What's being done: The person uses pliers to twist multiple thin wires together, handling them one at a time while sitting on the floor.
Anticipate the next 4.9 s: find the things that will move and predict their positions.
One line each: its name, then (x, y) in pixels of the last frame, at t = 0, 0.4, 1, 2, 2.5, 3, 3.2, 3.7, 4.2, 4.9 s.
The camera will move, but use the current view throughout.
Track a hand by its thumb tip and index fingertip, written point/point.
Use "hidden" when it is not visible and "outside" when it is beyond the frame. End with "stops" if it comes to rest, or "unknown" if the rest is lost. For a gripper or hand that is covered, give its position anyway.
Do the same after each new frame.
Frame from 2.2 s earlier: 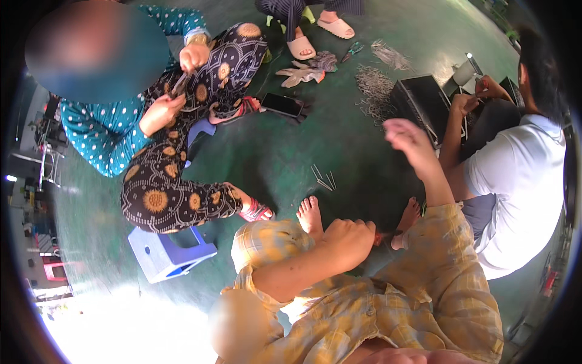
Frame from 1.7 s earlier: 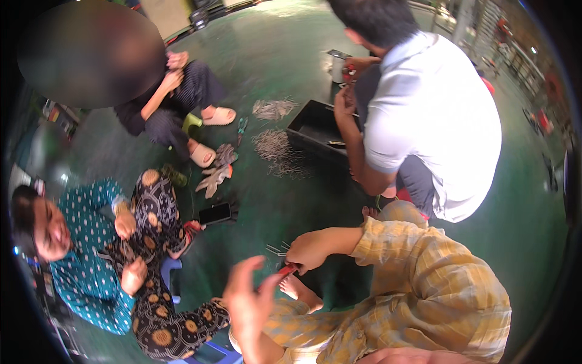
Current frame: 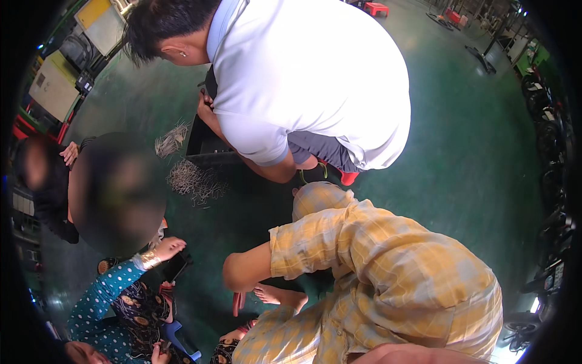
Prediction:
red-handled pliers: (238, 298) (238, 299) (229, 289) (212, 265) (220, 270) (220, 263) (198, 275) (198, 257) (202, 244) hidden
left hand: (165, 354)/(162, 344) (171, 353)/(168, 345) (222, 310)/(203, 305) (224, 279)/(222, 283) (230, 279)/(227, 282) (227, 276)/(225, 279) (210, 281)/(210, 286) (206, 265)/(204, 269) (208, 252)/(212, 257) (220, 260)/(216, 259)
right hand: (254, 283)/(249, 282) (252, 285)/(248, 283) (243, 283)/(241, 275) (345, 282)/(334, 299) unknown

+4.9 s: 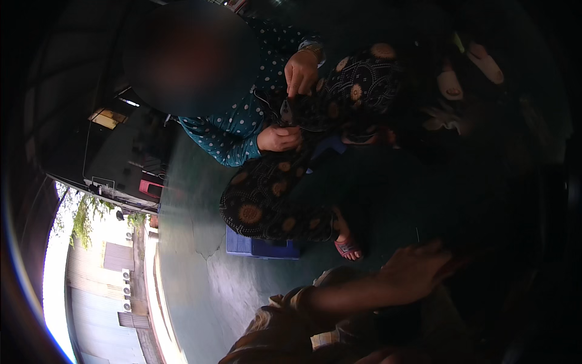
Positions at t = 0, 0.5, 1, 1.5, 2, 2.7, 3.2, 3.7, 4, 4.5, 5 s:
red-handled pliers: hidden hidden (443, 283) (411, 315) (410, 319) (425, 336) (412, 347) (410, 341) (408, 345) (418, 348) (416, 353)
thin metal wire: hidden hidden hidden hidden (477, 274) (487, 287) (474, 315) (470, 319) (471, 317) (477, 323) (475, 320)
left hand: (445, 273)/(446, 259) (442, 272)/(442, 253) (438, 323)/(457, 305) (397, 344)/(416, 342) (384, 338)/(411, 338) (382, 360)/(424, 351) (359, 357)/outside (358, 349)/(410, 347) (359, 352)/(407, 351) (378, 355)/(386, 361) (385, 361)/outside
right hand: (434, 254)/(443, 251) (438, 241)/(447, 234) (487, 227)/(495, 206) (490, 263)/(497, 240) (472, 279)/(471, 266) (482, 298)/(481, 284) (467, 323)/(463, 309) (457, 330)/(455, 319) (460, 324)/(456, 316) (462, 342)/(457, 318) (459, 335)/(454, 313)

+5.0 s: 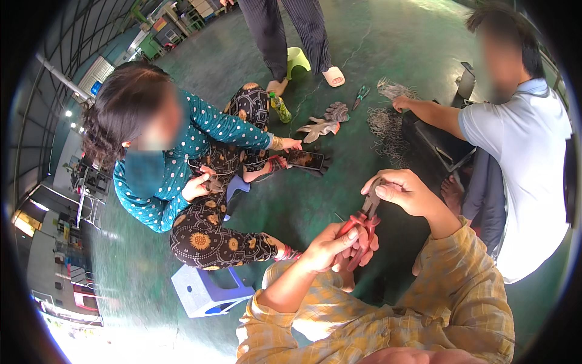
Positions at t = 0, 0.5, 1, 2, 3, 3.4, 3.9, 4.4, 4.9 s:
red-handled pliers: (366, 217) (364, 219) (363, 220) (363, 220) (354, 215) (352, 217) (348, 218) (350, 214) (351, 213)
thin metal wire: (377, 182) (376, 184) (375, 184) (375, 185) (367, 182) (366, 184) (366, 189) (371, 195) (379, 194)
left hand: (354, 231)/(363, 247) (354, 232)/(361, 248) (355, 231)/(362, 248) (355, 231)/(361, 248) (352, 226)/(363, 232) (354, 227)/(360, 231) (352, 226)/(350, 222) (343, 224)/(343, 215) (342, 224)/(343, 215)
right hand: (375, 191)/(367, 192) (373, 192)/(366, 195) (373, 193)/(366, 194) (373, 193)/(366, 195) (363, 194)/(361, 192) (358, 198)/(359, 193) (359, 202)/(366, 197) (367, 208)/(372, 201) (382, 199)/(372, 195)

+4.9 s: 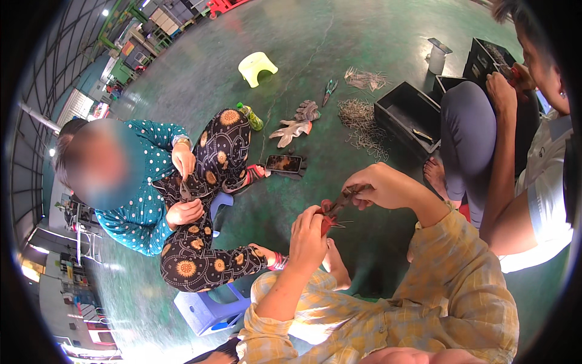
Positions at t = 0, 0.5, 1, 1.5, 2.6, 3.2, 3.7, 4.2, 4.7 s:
red-handled pliers: (330, 214) (333, 213) (342, 224) (342, 223) (332, 227) (325, 228) (325, 219) stops
thin metal wire: (356, 189) (360, 152) (345, 173) (346, 173) (337, 185) (337, 191) (335, 183) (334, 184) (338, 190)
left hand: (323, 227)/(322, 217) (342, 232)/(352, 229) (341, 248)/(359, 244) (337, 246)/(359, 245) (321, 244)/(342, 255) (306, 238)/(326, 256) (319, 228)/(332, 241) (328, 226)/(333, 233) (326, 224)/(324, 220)
right hand: (360, 194)/(349, 191) (361, 153)/(358, 149) (350, 166)/(344, 163) (349, 170)/(342, 167) (345, 178)/(339, 175) (334, 205)/(332, 201) (329, 196)/(331, 191) (327, 198)/(332, 191) (332, 202)/(339, 196)

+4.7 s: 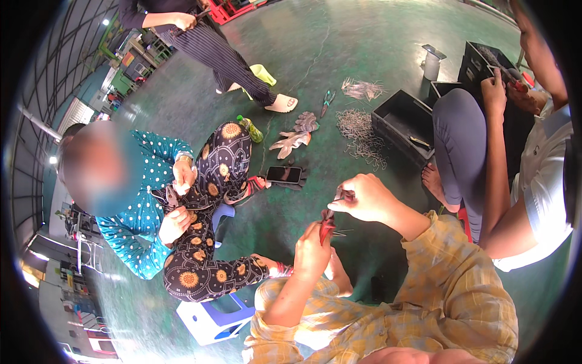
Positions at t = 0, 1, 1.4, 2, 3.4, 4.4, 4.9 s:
red-handled pliers: (326, 224) (328, 215) (316, 212) (321, 217) (314, 200) (329, 230) (335, 230)
left hand: (328, 230)/(326, 227) (326, 232)/(322, 228) (320, 226)/(317, 223) (320, 232)/(316, 227) (319, 215)/(320, 213) (323, 247)/(342, 251) (328, 244)/(341, 255)
right hand: (334, 208)/(341, 202) (343, 201)/(339, 196) (349, 202)/(342, 200) (376, 182)/(380, 180) (339, 185)/(335, 183) (346, 192)/(337, 190) (352, 195)/(339, 194)

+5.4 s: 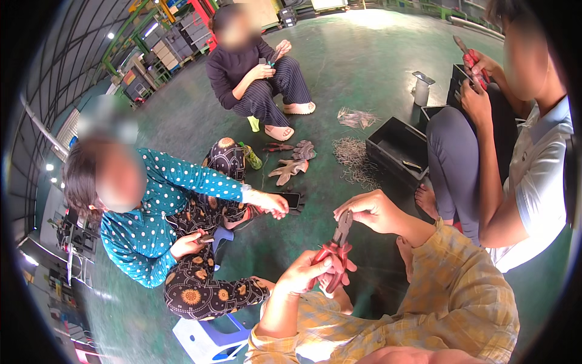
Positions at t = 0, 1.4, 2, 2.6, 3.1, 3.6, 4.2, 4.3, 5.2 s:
red-handled pliers: (336, 248) (334, 240) (334, 249) (338, 248) (339, 248) (342, 250) (347, 257) (347, 258) (347, 262)
thin metal wire: (348, 211) (342, 208) (351, 222) (354, 228) (355, 223) (356, 208) (356, 216) (356, 218) (356, 226)
left hand: (329, 262)/(344, 268) (338, 247)/(344, 252) (333, 256)/(331, 248) (332, 260)/(331, 252) (336, 261)/(338, 254) (345, 264)/(349, 263) (349, 274)/(358, 273) (349, 274)/(357, 273) (348, 278)/(354, 280)
right hand: (350, 218)/(339, 216) (338, 217)/(343, 209) (345, 231)/(345, 205) (349, 240)/(349, 221) (358, 231)/(353, 226) (363, 196)/(364, 194) (362, 205)/(363, 200) (362, 207)/(362, 202) (359, 217)/(356, 211)

